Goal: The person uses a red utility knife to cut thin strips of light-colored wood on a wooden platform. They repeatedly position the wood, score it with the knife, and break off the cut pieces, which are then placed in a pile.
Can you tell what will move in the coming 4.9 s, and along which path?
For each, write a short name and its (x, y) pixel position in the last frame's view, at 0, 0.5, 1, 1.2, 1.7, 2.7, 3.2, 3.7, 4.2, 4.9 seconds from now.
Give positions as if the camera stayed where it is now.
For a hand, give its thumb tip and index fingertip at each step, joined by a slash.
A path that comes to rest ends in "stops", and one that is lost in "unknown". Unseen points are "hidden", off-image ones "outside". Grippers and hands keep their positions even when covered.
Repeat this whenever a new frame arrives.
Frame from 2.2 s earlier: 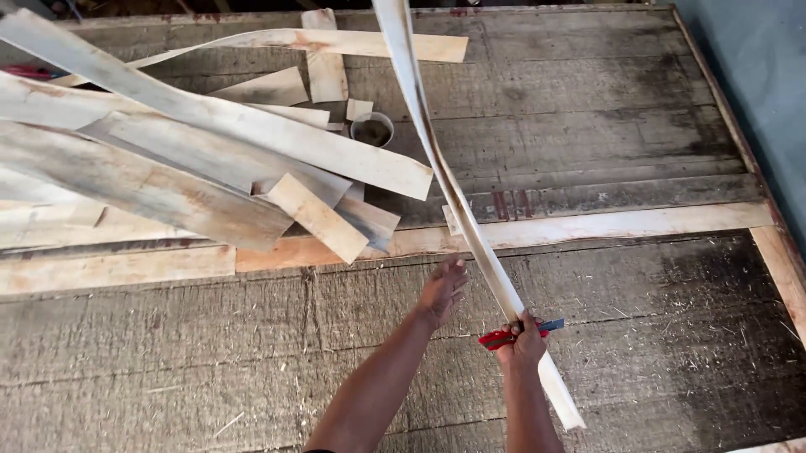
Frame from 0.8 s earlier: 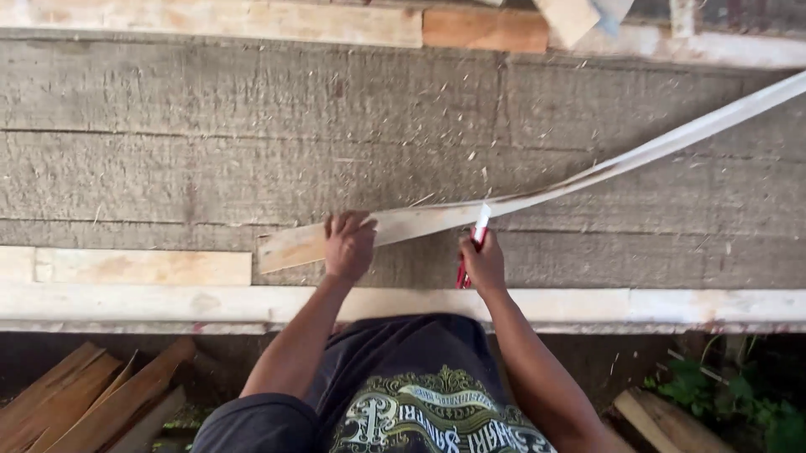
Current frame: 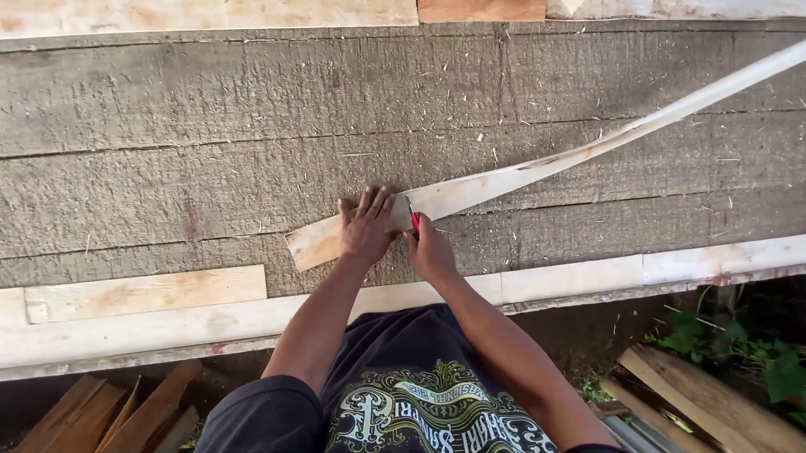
red utility knife: (416, 223) (411, 217) (411, 213) (410, 210) (410, 208) (422, 253) (412, 207) (411, 207) (411, 207) (414, 217)
right hand: (408, 234)/(418, 217) (406, 229)/(414, 215) (404, 228)/(416, 216) (401, 226)/(412, 222) (401, 226)/(413, 223) (420, 265)/(427, 261) (409, 224)/(416, 216) (408, 225)/(415, 217) (409, 224)/(415, 216) (414, 235)/(418, 229)

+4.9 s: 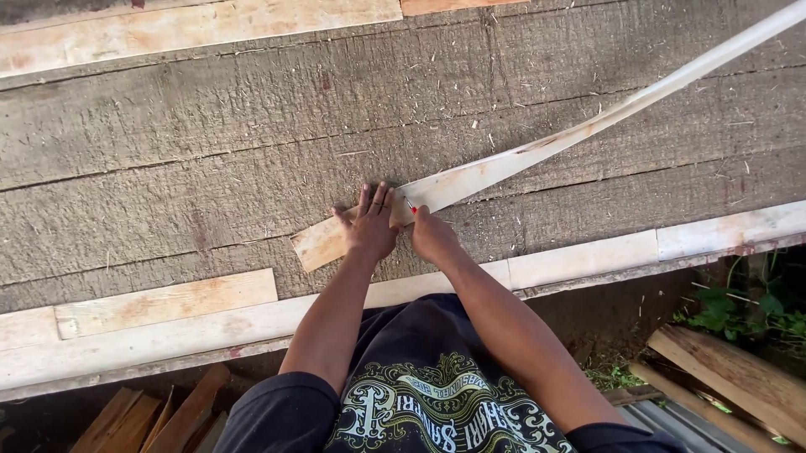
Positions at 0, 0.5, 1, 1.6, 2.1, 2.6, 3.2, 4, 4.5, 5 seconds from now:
red utility knife: (414, 211) (427, 241) (412, 204) (410, 203) (412, 209) (420, 227) (434, 242) (410, 203) (409, 204) (420, 229)
right hand: (415, 229)/(419, 223) (426, 258)/(431, 250) (411, 219)/(417, 211) (406, 221)/(414, 215) (409, 225)/(415, 220) (420, 245)/(424, 238) (430, 255)/(436, 252) (409, 218)/(415, 211) (405, 223)/(413, 218) (418, 246)/(424, 233)

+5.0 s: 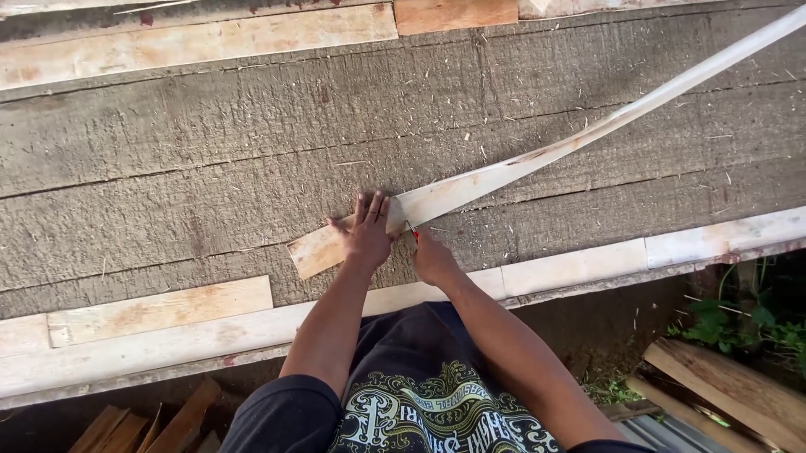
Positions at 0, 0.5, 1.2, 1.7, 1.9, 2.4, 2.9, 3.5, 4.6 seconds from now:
red utility knife: (416, 237) (424, 248) (408, 215) (408, 215) (410, 213) (407, 215) (411, 226) (419, 243) (408, 210)
long pale wood veneer strip: (562, 148) (562, 144) (562, 148) (561, 145) (562, 145) (560, 147) (559, 149) (562, 151) (542, 92)
left hand: (394, 235)/(386, 201) (397, 235)/(387, 200) (395, 234)/(387, 199) (394, 235)/(387, 199) (394, 235)/(387, 199) (393, 234)/(386, 199) (391, 233)/(385, 200) (396, 235)/(387, 201) (366, 214)/(358, 210)
right hand: (414, 252)/(419, 241) (421, 266)/(428, 259) (408, 230)/(414, 223) (407, 229)/(413, 223) (408, 228)/(414, 223) (406, 230)/(412, 225) (412, 244)/(415, 238) (419, 260)/(424, 254) (398, 222)/(405, 215)

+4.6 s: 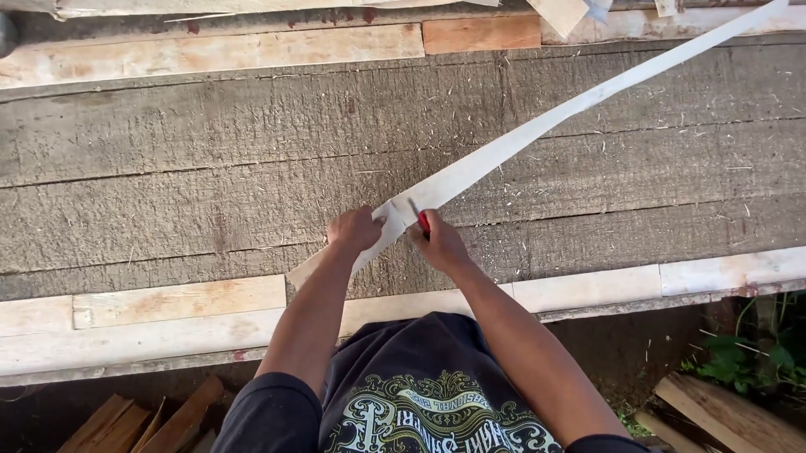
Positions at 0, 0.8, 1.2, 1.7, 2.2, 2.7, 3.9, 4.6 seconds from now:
red utility knife: (422, 220) (398, 213) (398, 213) (399, 213) (399, 217) (414, 239) (441, 264) (424, 267)
short rectangular wood veneer piece: hidden hidden hidden hidden hidden (347, 245) (369, 268) (354, 281)
left hand: (381, 222)/(373, 217) (376, 209)/(372, 217) (376, 212)/(372, 219) (375, 211)/(373, 218) (376, 211)/(372, 219) (375, 213)/(372, 218) (387, 290)/(387, 259) (379, 294)/(376, 264)
right hand: (411, 231)/(418, 225) (401, 218)/(402, 223) (398, 219)/(403, 223) (397, 220)/(402, 225) (400, 226)/(402, 227) (417, 252)/(419, 249) (425, 265)/(436, 257) (412, 275)/(419, 269)

